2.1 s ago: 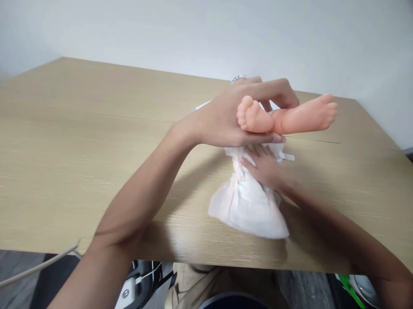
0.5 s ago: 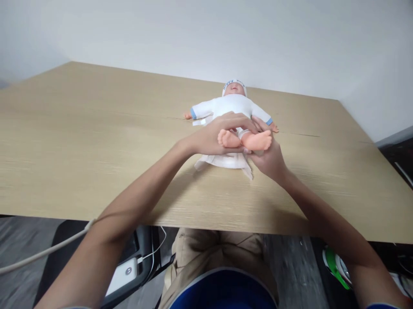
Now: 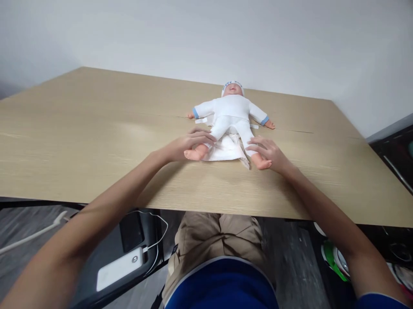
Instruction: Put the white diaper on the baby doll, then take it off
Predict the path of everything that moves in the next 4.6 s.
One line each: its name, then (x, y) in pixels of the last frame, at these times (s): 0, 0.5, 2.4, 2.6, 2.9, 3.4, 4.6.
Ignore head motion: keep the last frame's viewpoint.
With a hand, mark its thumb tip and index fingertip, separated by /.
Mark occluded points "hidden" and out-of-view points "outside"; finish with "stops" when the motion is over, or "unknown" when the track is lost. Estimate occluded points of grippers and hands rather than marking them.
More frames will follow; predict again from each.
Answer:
white diaper: (228, 147) (226, 147) (228, 125) (229, 126) (226, 124) (234, 131) (230, 132)
left hand: (206, 155)/(215, 148) (204, 160)/(215, 153) (222, 109)/(219, 123) (222, 110)/(218, 126) (223, 110)/(217, 124) (244, 119)/(242, 119) (248, 132)/(246, 120)
right hand: (259, 154)/(246, 151) (242, 161)/(237, 148) (243, 117)/(240, 124) (251, 110)/(254, 110) (234, 129)/(227, 116) (254, 132)/(254, 131) (244, 120)/(251, 126)

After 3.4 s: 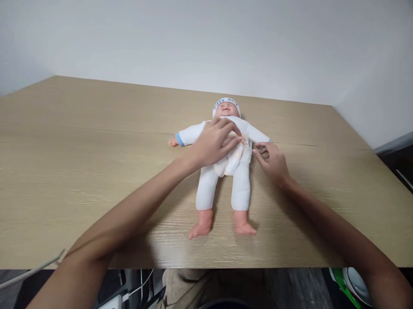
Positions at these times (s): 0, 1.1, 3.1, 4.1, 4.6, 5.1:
white diaper: (231, 155) (225, 156) (221, 159) (224, 157) stops
left hand: (242, 141)/(240, 139) (247, 153)/(244, 138) (197, 139)/(189, 151) (211, 141)/(207, 137) (215, 191)/(213, 190) (224, 175)/(216, 177)
right hand: (253, 152)/(253, 150) (242, 139)/(250, 146) unknown

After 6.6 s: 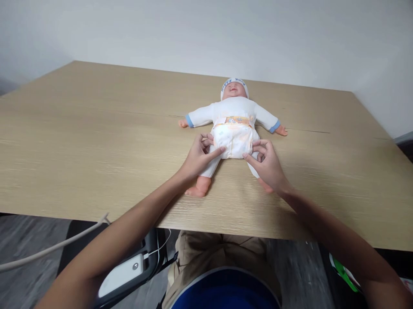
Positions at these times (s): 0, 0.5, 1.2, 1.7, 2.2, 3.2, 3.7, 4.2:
baby doll in white outfit: (234, 125) (234, 125) (232, 127) (233, 127) (234, 131) outside outside outside
white diaper: (233, 138) (233, 137) (231, 137) (233, 138) (233, 141) outside outside outside
left hand: (227, 150)/(213, 142) (214, 138)/(212, 132) (222, 117)/(231, 124) (227, 124)/(236, 127) (211, 121)/(206, 120) outside/(216, 301) outside/(193, 308) outside/(263, 295)
right hand: (243, 154)/(253, 147) (256, 141)/(254, 133) (246, 127)/(247, 119) (247, 129)/(251, 123) (268, 124)/(269, 124) (304, 247)/(281, 215) (259, 259)/(251, 245) (264, 278)/(263, 274)

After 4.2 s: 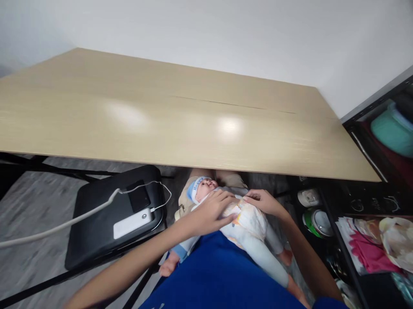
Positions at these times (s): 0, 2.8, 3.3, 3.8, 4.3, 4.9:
baby doll in white outfit: (236, 223) (218, 224) (219, 225) (215, 225) (220, 231) (227, 144)
white diaper: (247, 223) hidden (229, 177) stops
left hand: (237, 217)/(240, 203) (249, 249)/(253, 229) (249, 250)/(254, 231) (183, 221)/(178, 210) (181, 222)/(176, 194) (207, 131)/(202, 126)

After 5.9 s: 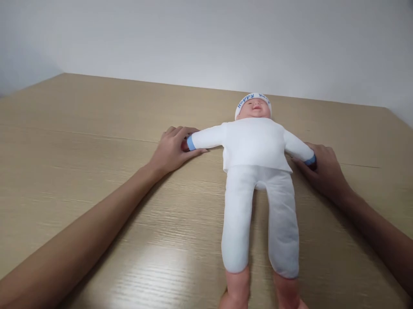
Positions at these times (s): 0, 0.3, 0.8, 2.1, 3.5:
baby doll in white outfit: (257, 159) (255, 152) (255, 147) (279, 179) (279, 179)
left hand: (207, 148)/(199, 134) (207, 141)/(202, 127) (192, 144)/(193, 133) (199, 182)/(189, 151) unknown

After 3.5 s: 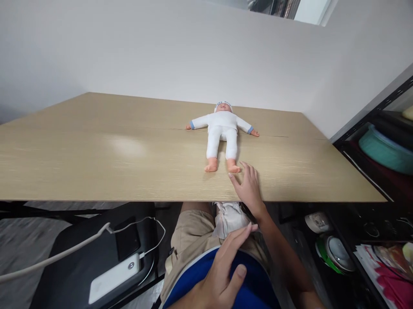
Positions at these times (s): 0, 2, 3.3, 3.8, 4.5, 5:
baby doll in white outfit: (223, 127) (223, 127) (223, 127) (223, 127) (221, 114) (223, 110)
white diaper: (231, 221) (235, 271) (223, 194) (220, 195) (220, 192) hidden
left hand: (245, 270)/(249, 231) (231, 274)/(225, 246) (202, 185)/(210, 177) (220, 167)/(237, 167) (234, 125)/(235, 121) (228, 107)/(233, 108)
right hand: (231, 173)/(238, 163) (247, 285)/(244, 268) (210, 200)/(210, 182) (209, 201)/(209, 182) (203, 173)/(206, 155) unknown

